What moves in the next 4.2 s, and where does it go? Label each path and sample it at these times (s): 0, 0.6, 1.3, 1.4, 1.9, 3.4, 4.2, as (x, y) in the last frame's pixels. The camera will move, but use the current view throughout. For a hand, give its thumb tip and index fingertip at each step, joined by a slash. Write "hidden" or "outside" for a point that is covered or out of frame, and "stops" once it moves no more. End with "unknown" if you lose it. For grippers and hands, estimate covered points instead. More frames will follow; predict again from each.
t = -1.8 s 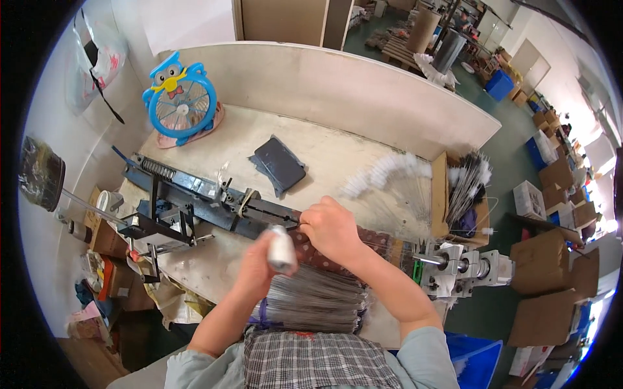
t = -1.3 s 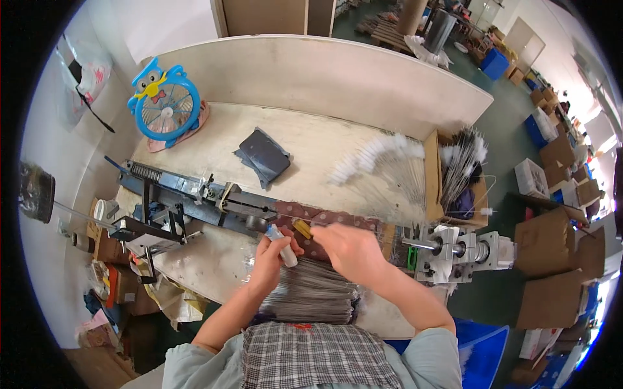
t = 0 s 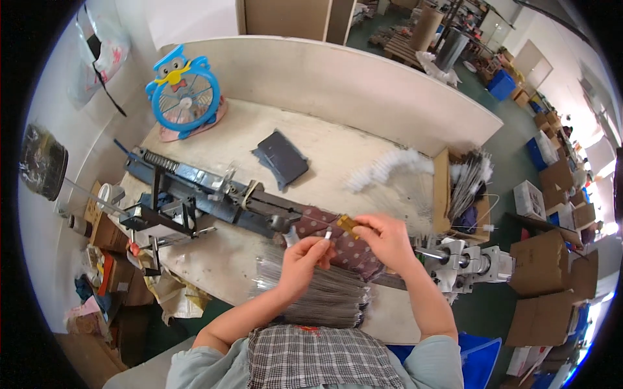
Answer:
slotted brass tool: (349, 226) (336, 214) (321, 222) (322, 224) (318, 220) (318, 219) (319, 224)
tuft of white bristles: (327, 235) (330, 219) (310, 221) (312, 219) (320, 222) (317, 224) (336, 233)
left hand: (324, 243)/(330, 245) (312, 225)/(318, 226) (295, 218)/(316, 222) (305, 222)/(317, 223) (318, 225)/(316, 222) (313, 224)/(314, 222) (281, 222)/(313, 222)
right hand: (358, 229)/(358, 221) (343, 222)/(346, 214) (320, 228)/(322, 213) (323, 229)/(325, 212) (333, 232)/(332, 220) (328, 229)/(330, 220) (344, 240)/(345, 234)

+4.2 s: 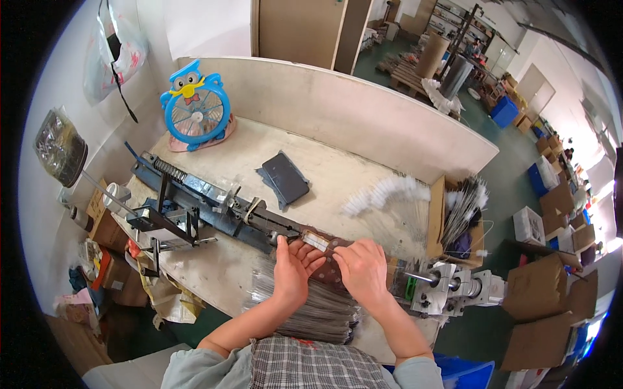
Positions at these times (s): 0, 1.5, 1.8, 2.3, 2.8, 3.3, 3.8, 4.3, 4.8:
white-wrapped clamp lever: hidden (301, 270) (263, 244) (265, 243) (265, 243) (265, 243) (265, 243) (290, 256) (299, 265)
wire brush stem: hidden (364, 256) (364, 256) (348, 254) hidden hidden hidden hidden hidden
wire brush stem: hidden hidden (407, 249) (376, 219) (368, 229) (360, 239) (350, 250) (343, 247) (335, 244)
tuft of white bristles: (315, 241) (315, 241) (315, 241) (328, 250) hidden hidden hidden hidden hidden
left hand: (279, 236)/(310, 239) (308, 259)/(306, 258) (261, 241)/(285, 257) (377, 259)/(375, 258) (315, 279)/(317, 271) (331, 274)/(334, 260) (337, 241)/(352, 245) (273, 233)/(291, 246) (300, 253)/(304, 256)
right hand: (338, 257)/(339, 251) (412, 320)/(413, 316) (450, 277)/(446, 266) (409, 253)/(407, 245) (385, 243)/(387, 241) (397, 252)/(397, 248) (360, 253)/(358, 252) (303, 236)/(305, 235) (333, 258)/(335, 251)

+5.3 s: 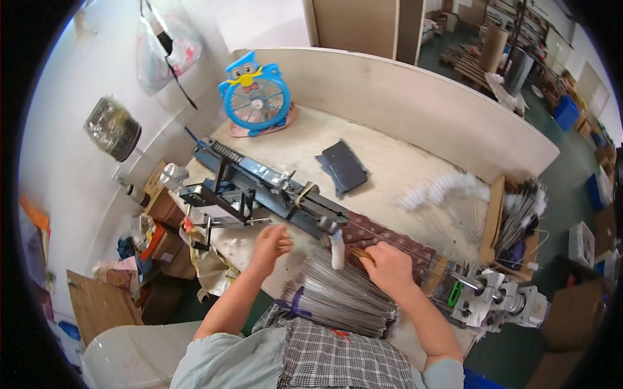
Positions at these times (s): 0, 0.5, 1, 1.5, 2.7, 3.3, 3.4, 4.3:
slotted brass tool: (359, 254) (365, 260) (404, 245) (408, 243) (370, 234) hidden hidden (363, 227)
left hand: (282, 227)/(284, 229) (257, 227)/(260, 229) (254, 225)/(263, 232) (270, 229)/(274, 232) (355, 230)/(368, 241) (346, 226)/(360, 229) (351, 229)/(359, 230) (359, 233)/(364, 231)
right hand: (364, 259)/(369, 256) (374, 266)/(378, 258) (411, 251)/(412, 244) (418, 249)/(421, 242) (375, 231)/(374, 229) (364, 238)/(368, 224) (366, 237)/(367, 226) (372, 240)/(372, 228)

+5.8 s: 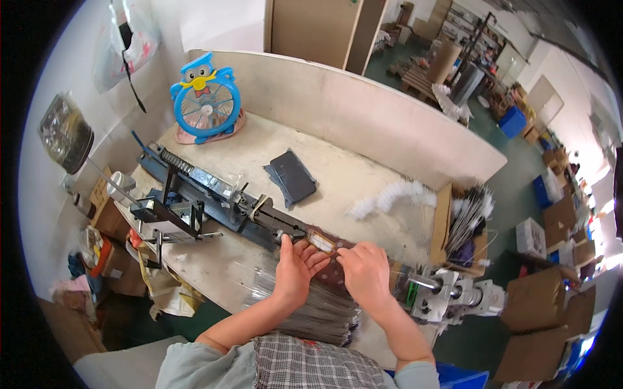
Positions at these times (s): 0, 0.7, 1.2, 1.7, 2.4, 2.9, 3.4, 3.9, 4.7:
white-wrapped clamp lever: hidden (299, 265) (299, 265) (302, 267) (264, 241) (264, 241) (264, 241) (298, 264) (292, 256)
slotted brass tool: (322, 241) (313, 254) (313, 254) (313, 254) (313, 254) (313, 254) (313, 254) (313, 254) (319, 257)
wire brush stem: hidden (363, 258) (363, 258) (363, 258) (372, 276) hidden hidden hidden hidden
wire brush stem: hidden hidden hidden hidden (411, 208) (368, 236) (369, 259) (357, 255) (336, 247)
left hand: (284, 235)/(315, 241) (145, 248)/(152, 249) (213, 259)/(221, 256) (296, 259)/(297, 254) (358, 286)/(362, 290) (388, 252)/(389, 247) (281, 264)/(286, 260) (304, 260)/(286, 268) (235, 239)/(237, 241)
right hand: (342, 261)/(342, 252) (322, 304)/(322, 294) (325, 301)/(328, 299) (401, 309)/(397, 305) (430, 267)/(422, 252) (402, 264)/(401, 260) (311, 247)/(314, 245) (309, 239)/(312, 239) (324, 265)/(325, 259)

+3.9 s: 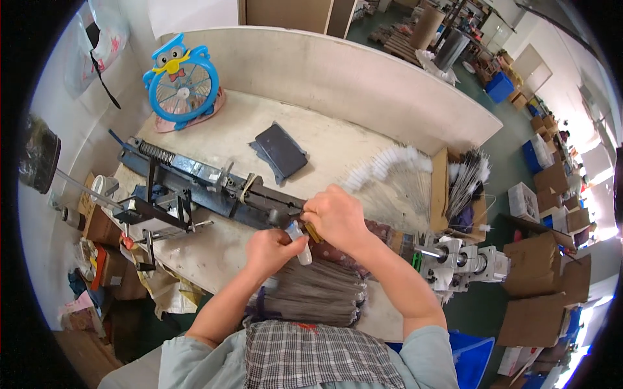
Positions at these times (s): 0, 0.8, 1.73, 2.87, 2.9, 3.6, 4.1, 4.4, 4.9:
slotted brass tool: (312, 231) (319, 235) (354, 222) (321, 220) (320, 220) (314, 214) (317, 214) stops
tuft of white bristles: hidden hidden (337, 226) (315, 215) (314, 215) (326, 214) (319, 219) stops
left hand: (305, 239)/(286, 249) (229, 225)/(231, 226) (329, 232)/(335, 238) (307, 217)/(321, 225) (306, 216)/(321, 225) (309, 220)/(313, 217) (311, 219)/(316, 218) (310, 220)/(317, 217) (305, 219)/(312, 217)
right hand: (308, 216)/(312, 216) (325, 243)/(326, 236) (366, 227)/(364, 219) (328, 217)/(327, 215) (327, 217)/(326, 216) (328, 227)/(326, 216) (327, 228)/(325, 215) (328, 229)/(329, 216) (323, 226)/(324, 212)

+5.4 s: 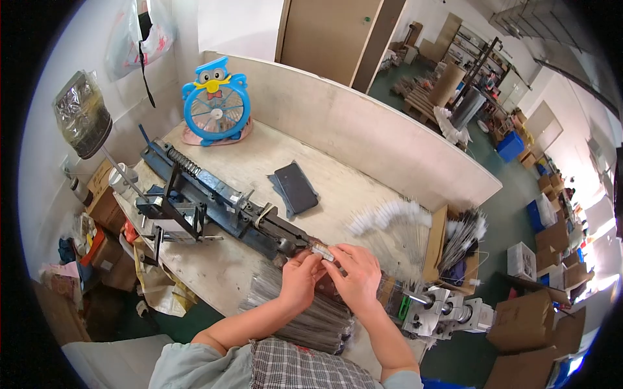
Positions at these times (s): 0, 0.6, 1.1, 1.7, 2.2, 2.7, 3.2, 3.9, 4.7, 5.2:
white-wrapped clamp lever: (304, 269) (304, 269) (304, 269) (304, 269) (297, 264) (281, 256) (281, 256) (306, 274) (288, 270) (291, 271)
slotted brass tool: (323, 252) (318, 261) (318, 263) (318, 263) (318, 263) (318, 263) (318, 263) (311, 265) (305, 267) (312, 280)
wire brush stem: hidden hidden hidden hidden hidden (451, 215) (365, 268) (356, 266) (348, 263) (348, 263)
tuft of white bristles: (323, 253) (335, 259) (335, 259) (335, 259) (335, 259) (335, 259) hidden hidden hidden hidden
left hand: (318, 255)/(321, 253) (300, 253)/(314, 253) (151, 242)/(160, 243) (238, 264)/(247, 262) (292, 250)/(304, 272) (362, 303)/(363, 298) (376, 263)/(380, 257) (295, 258)/(297, 278) (288, 277)/(276, 269) (205, 240)/(210, 246)
right hand: (329, 263)/(333, 251) (345, 276)/(348, 269) (340, 323)/(340, 320) (357, 313)/(358, 313) (361, 316)/(358, 309) (431, 279)/(431, 274) (391, 284)/(391, 280) (307, 250)/(308, 248) (310, 275)/(314, 267) (318, 285)/(320, 277)

